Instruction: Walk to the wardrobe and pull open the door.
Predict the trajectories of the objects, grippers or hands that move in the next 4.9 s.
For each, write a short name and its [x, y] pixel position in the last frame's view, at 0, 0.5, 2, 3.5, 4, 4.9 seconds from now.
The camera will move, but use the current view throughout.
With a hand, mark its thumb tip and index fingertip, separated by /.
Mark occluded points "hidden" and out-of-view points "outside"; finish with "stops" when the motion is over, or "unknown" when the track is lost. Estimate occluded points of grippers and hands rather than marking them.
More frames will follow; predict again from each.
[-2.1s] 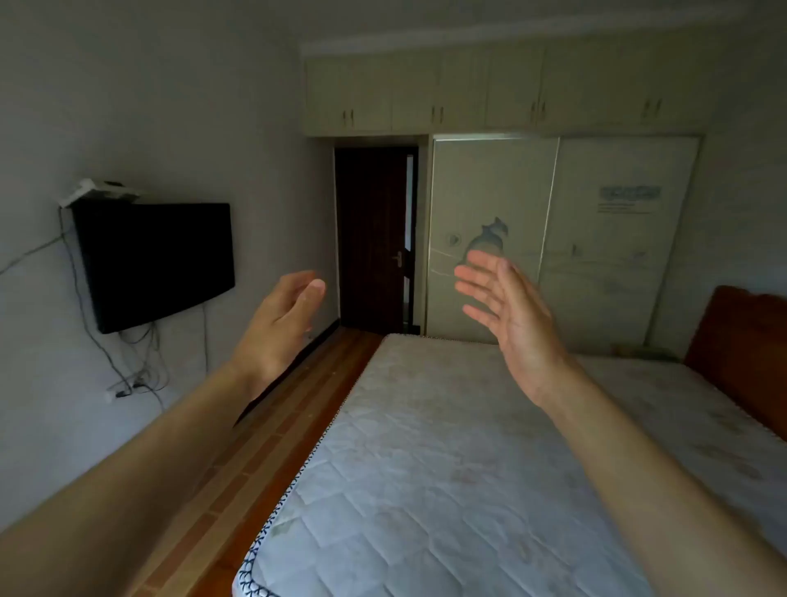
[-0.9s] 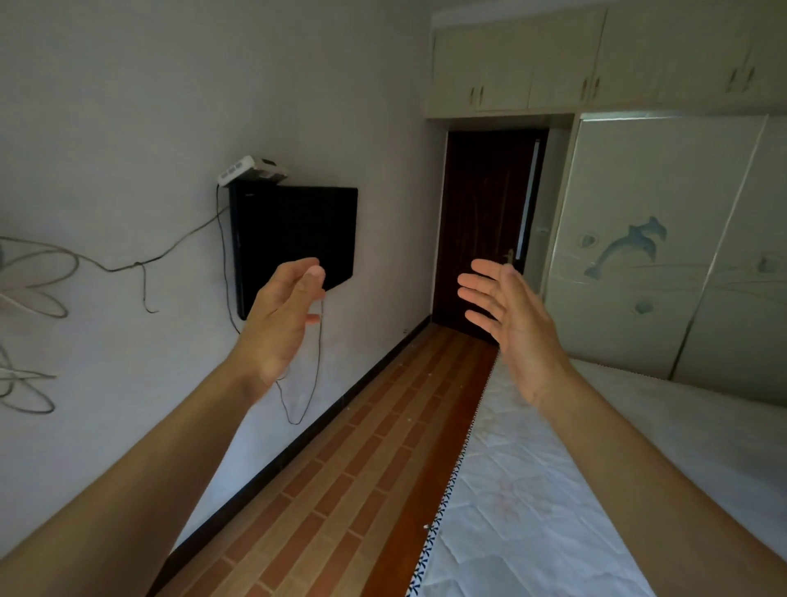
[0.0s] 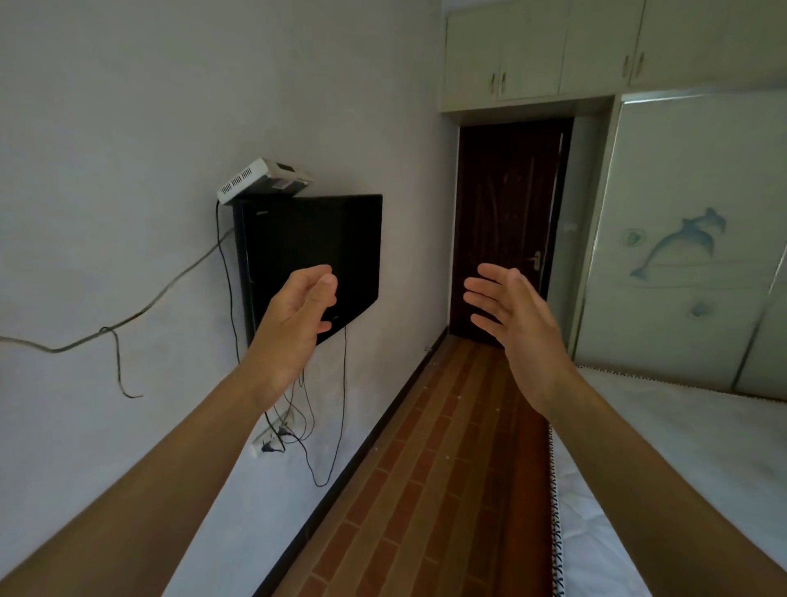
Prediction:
left hand: [325, 275]/[330, 260] [316, 246]/[327, 240] [442, 217]/[449, 217] [502, 202]/[507, 203] [525, 207]/[530, 207] [592, 200]/[599, 200]
right hand: [509, 271]/[476, 267] [437, 248]/[426, 244] [481, 214]/[480, 217] [536, 204]/[535, 205] [554, 209]/[554, 210] [607, 201]/[611, 202]

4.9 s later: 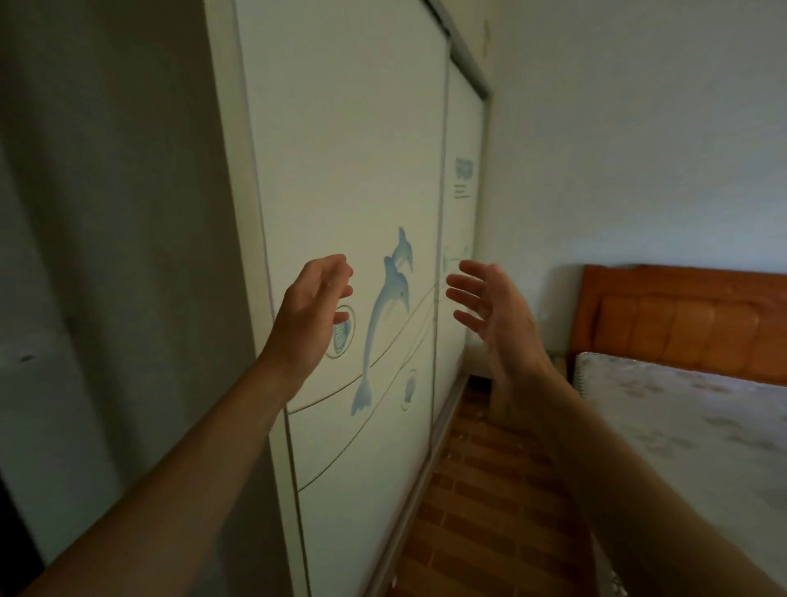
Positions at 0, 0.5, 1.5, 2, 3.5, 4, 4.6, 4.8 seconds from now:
sliding wardrobe door with dolphin print: [381, 289] [381, 289] [381, 289] [381, 289] [377, 240] [386, 237] [394, 236] [394, 238]
left hand: [338, 264]/[347, 254] [403, 245]/[412, 243] [455, 227]/[457, 226] [453, 226]/[454, 227] [453, 231]/[451, 216] [464, 221]/[460, 212] [470, 217]/[467, 211] [473, 218]/[467, 212]
right hand: [493, 265]/[458, 263] [499, 254]/[478, 254] [508, 228]/[496, 229] [489, 226]/[478, 227] [448, 231]/[450, 229] [458, 226]/[459, 226] [465, 225]/[466, 224] [468, 223]/[467, 223]

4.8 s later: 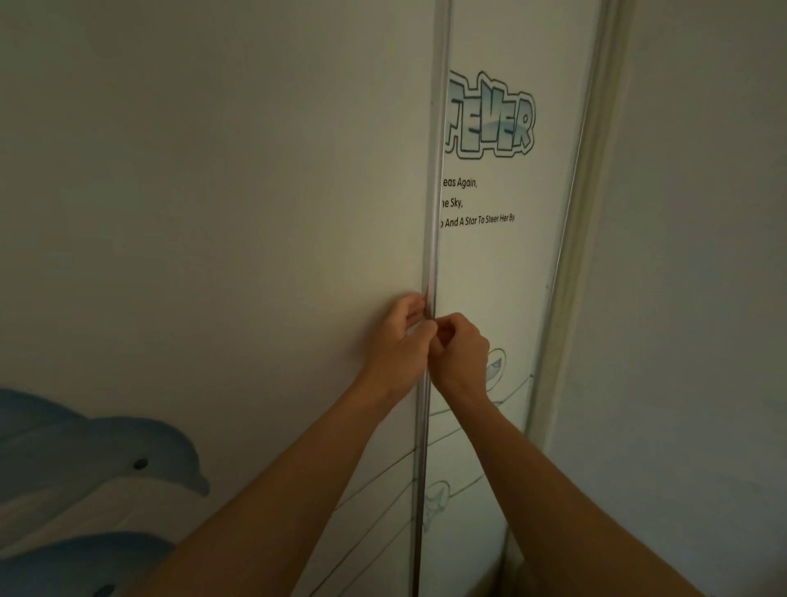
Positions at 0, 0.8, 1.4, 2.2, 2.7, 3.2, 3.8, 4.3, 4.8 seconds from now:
sliding wardrobe door with dolphin print: [209, 332] [44, 410] [44, 410] outside outside [59, 432] [216, 411] [288, 397] [323, 389]
left hand: [429, 320]/[422, 289] outside unknown
right hand: [430, 329]/[430, 327] outside unknown

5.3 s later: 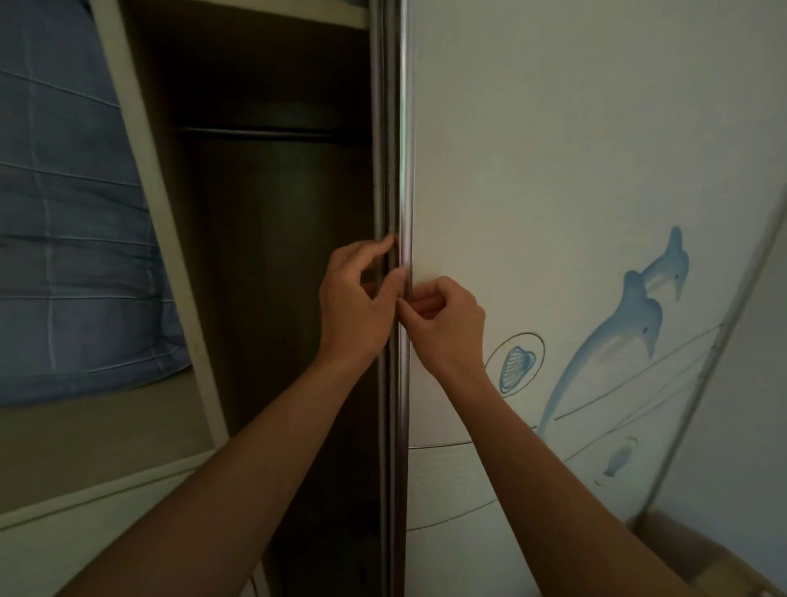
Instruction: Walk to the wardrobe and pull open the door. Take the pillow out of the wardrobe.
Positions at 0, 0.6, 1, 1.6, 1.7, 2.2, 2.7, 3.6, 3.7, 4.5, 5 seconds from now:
sliding wardrobe door with dolphin print: [596, 295] [564, 321] [564, 321] hidden hidden hidden hidden hidden hidden hidden hidden
blue checked pillow: [71, 222] [71, 222] [71, 222] [71, 222] [71, 222] [71, 222] outside outside outside outside hidden
left hand: [401, 268]/[393, 235] [249, 276]/[253, 249] outside outside outside outside outside outside outside outside unknown
right hand: [393, 298]/[410, 298] [292, 305]/[314, 281] [15, 342]/[51, 322] outside outside [31, 243]/[36, 240] [54, 230]/[133, 219] [70, 206]/[65, 216] [52, 202]/[46, 212] outside outside

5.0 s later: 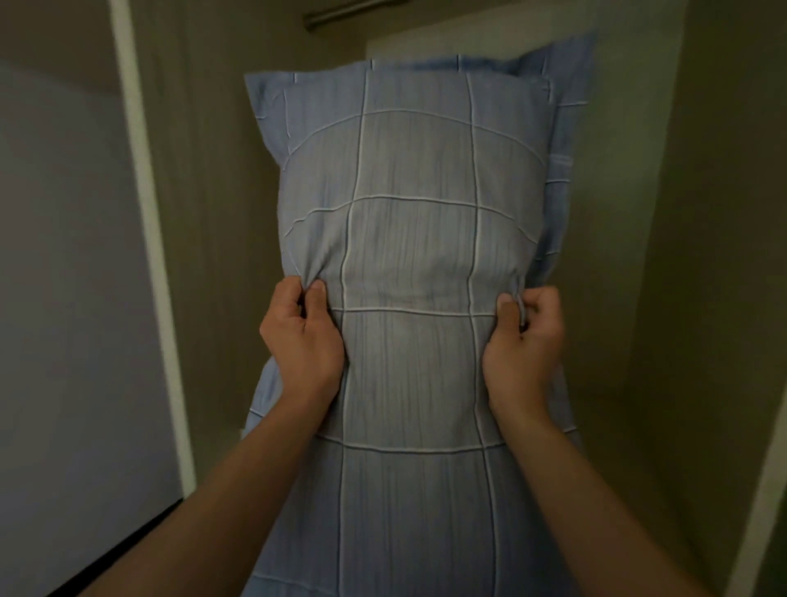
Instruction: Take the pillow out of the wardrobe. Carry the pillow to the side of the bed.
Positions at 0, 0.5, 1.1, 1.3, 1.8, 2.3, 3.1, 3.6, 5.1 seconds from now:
blue checked pillow: [412, 326] [122, 381] outside outside outside outside outside hidden hidden
left hand: [314, 283]/[310, 313] outside outside outside outside outside unknown
right hand: [508, 294]/[509, 307] [294, 323]/[294, 347] outside outside outside outside outside unknown

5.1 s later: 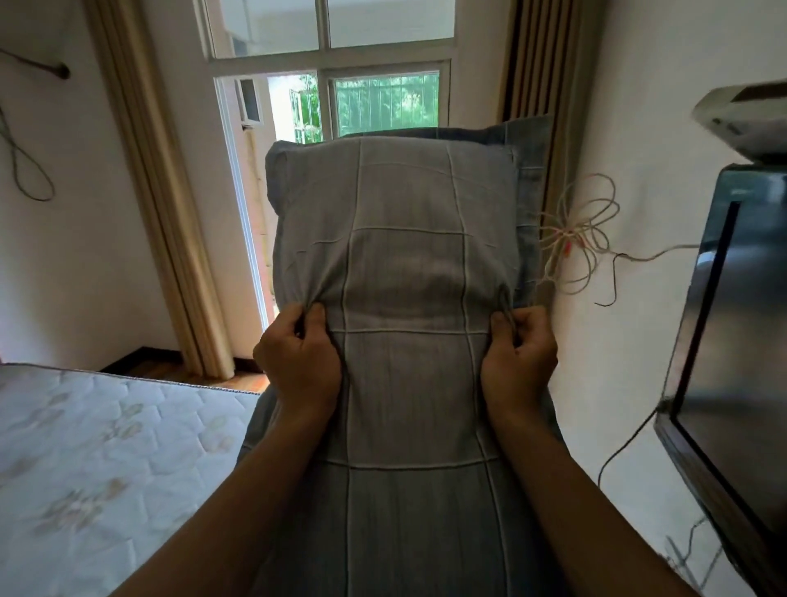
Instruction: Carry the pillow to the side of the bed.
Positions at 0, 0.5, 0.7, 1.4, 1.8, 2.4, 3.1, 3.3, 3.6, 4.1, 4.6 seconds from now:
blue checked pillow: [406, 347] [374, 273] [369, 265] [321, 257] [272, 266] [248, 275] [249, 287] [237, 292] [218, 291] [230, 312] [252, 352]
left hand: [313, 300]/[324, 324] [318, 251]/[324, 263] [320, 246]/[324, 258] [282, 250]/[290, 261] [234, 267]/[245, 277] [233, 276]/[248, 282] [249, 290]/[264, 290] [241, 291]/[252, 294] [231, 290]/[234, 297] [249, 319]/[255, 317] [269, 356]/[275, 358]
right hand: [499, 311]/[502, 322] [427, 250]/[427, 254] [413, 245]/[414, 250] [342, 240]/[345, 242] [284, 246]/[289, 248] [240, 260]/[244, 262] [223, 274]/[229, 276] [208, 281]/[216, 282] [186, 286]/[195, 283] [195, 306]/[204, 302] [216, 348]/[223, 345]

